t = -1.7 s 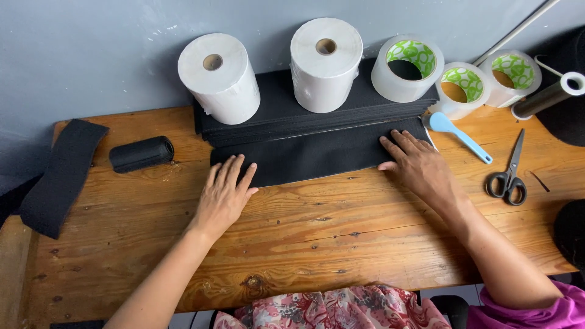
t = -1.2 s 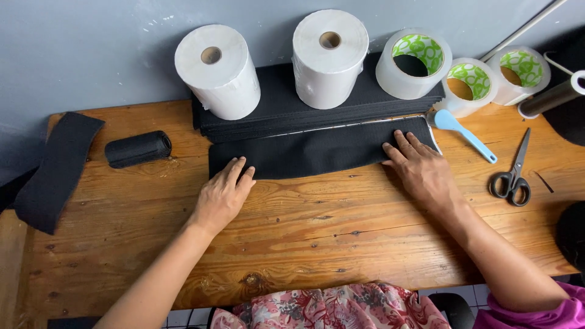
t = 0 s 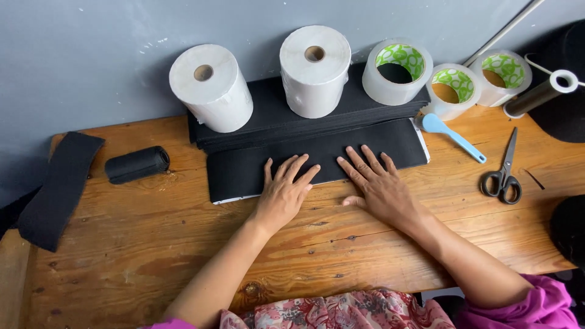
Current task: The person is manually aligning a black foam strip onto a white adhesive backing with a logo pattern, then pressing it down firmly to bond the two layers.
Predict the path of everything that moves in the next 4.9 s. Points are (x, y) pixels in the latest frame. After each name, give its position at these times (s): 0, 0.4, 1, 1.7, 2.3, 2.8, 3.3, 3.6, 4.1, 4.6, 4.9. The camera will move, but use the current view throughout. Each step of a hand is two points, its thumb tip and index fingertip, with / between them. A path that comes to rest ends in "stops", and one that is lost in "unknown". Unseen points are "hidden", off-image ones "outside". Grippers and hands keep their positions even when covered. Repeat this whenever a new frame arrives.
black foam strip: (316, 157) (316, 157) (313, 158) (319, 161) (309, 158) (309, 155) (307, 154) (306, 155) (307, 161) stops
white backing with logo pattern: (320, 184) (320, 184) (317, 181) (321, 182) (312, 172) (312, 173) (311, 171) (309, 167) (313, 182) stops
left hand: (309, 186)/(318, 168) (296, 186)/(292, 157) (288, 192)/(288, 174) (286, 192)/(285, 179) (258, 177)/(262, 173) (253, 179)/(252, 174) (237, 177)/(236, 175) (234, 174)/(232, 175) (248, 197)/(244, 164) (239, 184)/(236, 168) (255, 186)/(257, 181)
right hand: (340, 207)/(340, 160) (366, 182)/(386, 143) (377, 172)/(384, 140) (365, 176)/(360, 164) (368, 161)/(368, 162) (386, 157)/(380, 151) (384, 158)/(385, 152) (387, 149)/(391, 147) (381, 167)/(384, 140) (389, 153)/(394, 132) (411, 135)/(413, 131)

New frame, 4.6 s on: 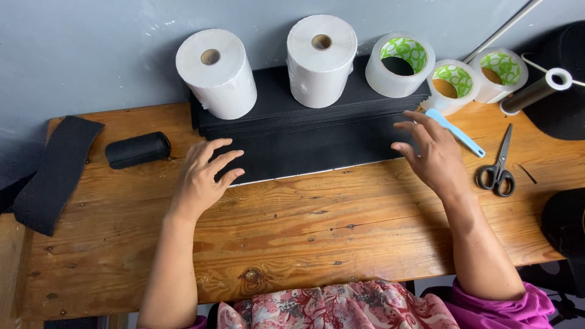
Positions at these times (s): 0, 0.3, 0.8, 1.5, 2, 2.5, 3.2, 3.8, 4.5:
white backing with logo pattern: (317, 172) (317, 172) (317, 172) (323, 174) (321, 168) (316, 129) (318, 161) stops
left hand: (243, 172)/(241, 155) (260, 173)/(262, 168) (283, 181)/(283, 159) (277, 187)/(274, 155) (263, 179)/(264, 160) (261, 179)/(257, 167) (253, 167)/(250, 164) (237, 164)/(232, 164) (234, 167)/(230, 164)
right hand: (391, 145)/(396, 125) (413, 126)/(416, 123) (365, 167)/(367, 137) (369, 174)/(373, 142) (369, 162)/(370, 146) (391, 160)/(383, 147) (382, 150)/(387, 147) (385, 148)/(391, 143) (385, 144)/(391, 139)

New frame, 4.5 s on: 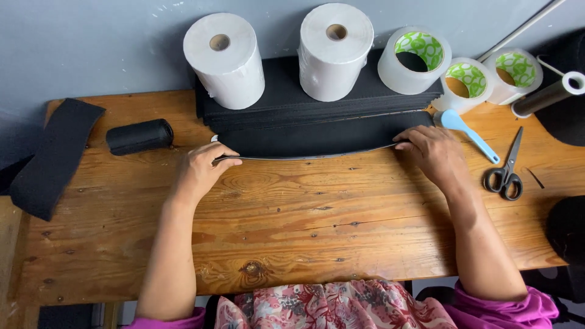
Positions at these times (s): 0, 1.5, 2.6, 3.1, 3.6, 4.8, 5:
white backing with logo pattern: (322, 156) (215, 162) stops
clear tape roll with green core: (414, 59) (414, 59) (455, 91) (392, 208) (395, 212) stops
white label roll: (335, 52) (335, 52) (335, 52) (335, 52) (335, 52) (397, 89) (469, 129)
left hand: (239, 160)/(235, 157) (297, 186)/(295, 183) (346, 181)/(360, 163) (343, 181)/(354, 164) (345, 174)/(350, 155) (312, 143)/(313, 109) (310, 142)/(312, 108)
right hand: (393, 144)/(400, 139) (416, 129)/(421, 125) (452, 139)/(474, 114) (412, 234)/(409, 220) (394, 116)/(399, 75) (383, 120)/(422, 51) (458, 157)/(503, 105)

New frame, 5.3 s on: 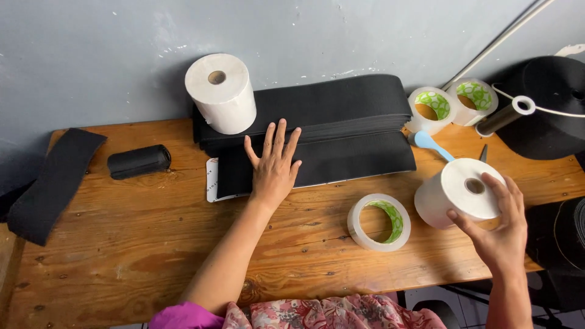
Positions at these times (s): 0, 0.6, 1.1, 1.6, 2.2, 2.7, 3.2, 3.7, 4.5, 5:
black foam strip: (317, 162) (317, 162) (317, 162) (317, 162) (317, 162) (320, 158) (316, 159) (322, 138) (328, 70) (304, 87)
left hand: (297, 161)/(300, 129) (297, 163)/(301, 129) (298, 163)/(300, 129) (298, 162)/(297, 127) (299, 162)/(296, 130) (310, 177)/(298, 137) (288, 181)/(300, 144) (254, 170)/(280, 145) (244, 40)/(259, 38) (214, 65)/(232, 62)
right hand: (453, 215)/(484, 177) (466, 233)/(485, 183) (366, 149)/(360, 148) (328, 131)/(326, 107) (344, 125)/(341, 104) (377, 175)/(369, 147) (396, 152)/(388, 144) (413, 132)/(401, 130) (427, 82)/(423, 51) (382, 117)/(379, 89)

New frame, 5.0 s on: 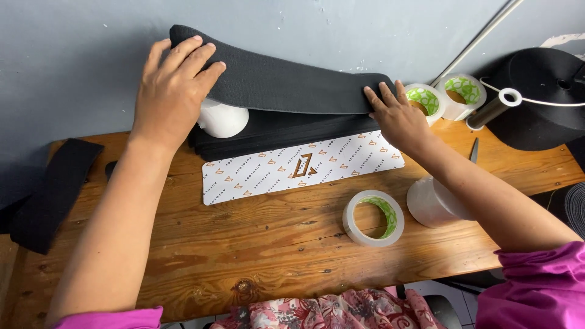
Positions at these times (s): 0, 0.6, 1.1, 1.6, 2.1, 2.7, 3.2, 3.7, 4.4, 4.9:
black foam strip: (292, 88) (294, 90) (288, 97) (287, 100) (289, 106) (290, 107) (293, 106) (294, 103) stops
left hand: (202, 70)/(219, 66) (206, 73)/(220, 67) (214, 72)/(220, 77) (215, 71)/(221, 82) (222, 78)/(228, 87) (228, 80)/(231, 84) (228, 81)/(232, 88) (222, 81)/(229, 90) (213, 81)/(222, 87) (216, 80)/(222, 88)
right hand: (372, 114)/(367, 87) (361, 117)/(361, 88) (349, 104)/(335, 91) (307, 122)/(317, 88) (287, 119)/(293, 91) (266, 135)/(267, 86) (270, 130)/(273, 89) (310, 111)/(331, 81) (318, 104)/(356, 80) (315, 107)/(317, 79)

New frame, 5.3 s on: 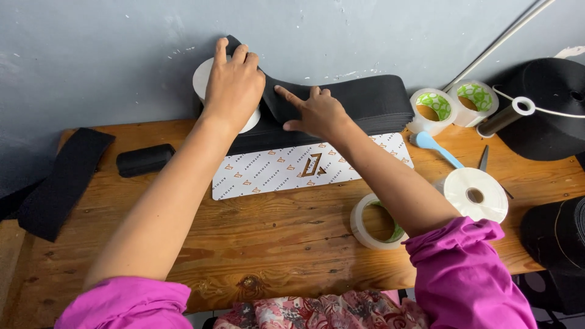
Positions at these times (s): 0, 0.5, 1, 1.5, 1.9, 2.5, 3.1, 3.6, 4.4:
white label roll: (226, 94) (226, 94) (223, 90) (182, 84) (166, 61) (226, 88) stops
left hand: (246, 80)/(250, 85) (239, 90)/(248, 48) (259, 107)/(186, 68) (216, 92)/(145, 75) (209, 83)/(101, 52) (254, 106)/(197, 71) (258, 129)/(191, 91) (255, 129)/(194, 94) (256, 130)/(195, 95)
right hand: (282, 128)/(278, 86) (266, 132)/(274, 88) (265, 132)/(272, 86) (267, 131)/(269, 92) (266, 132)/(271, 94) (265, 132)/(271, 95) (280, 132)/(280, 95) (287, 128)/(284, 97) (324, 113)/(335, 90)

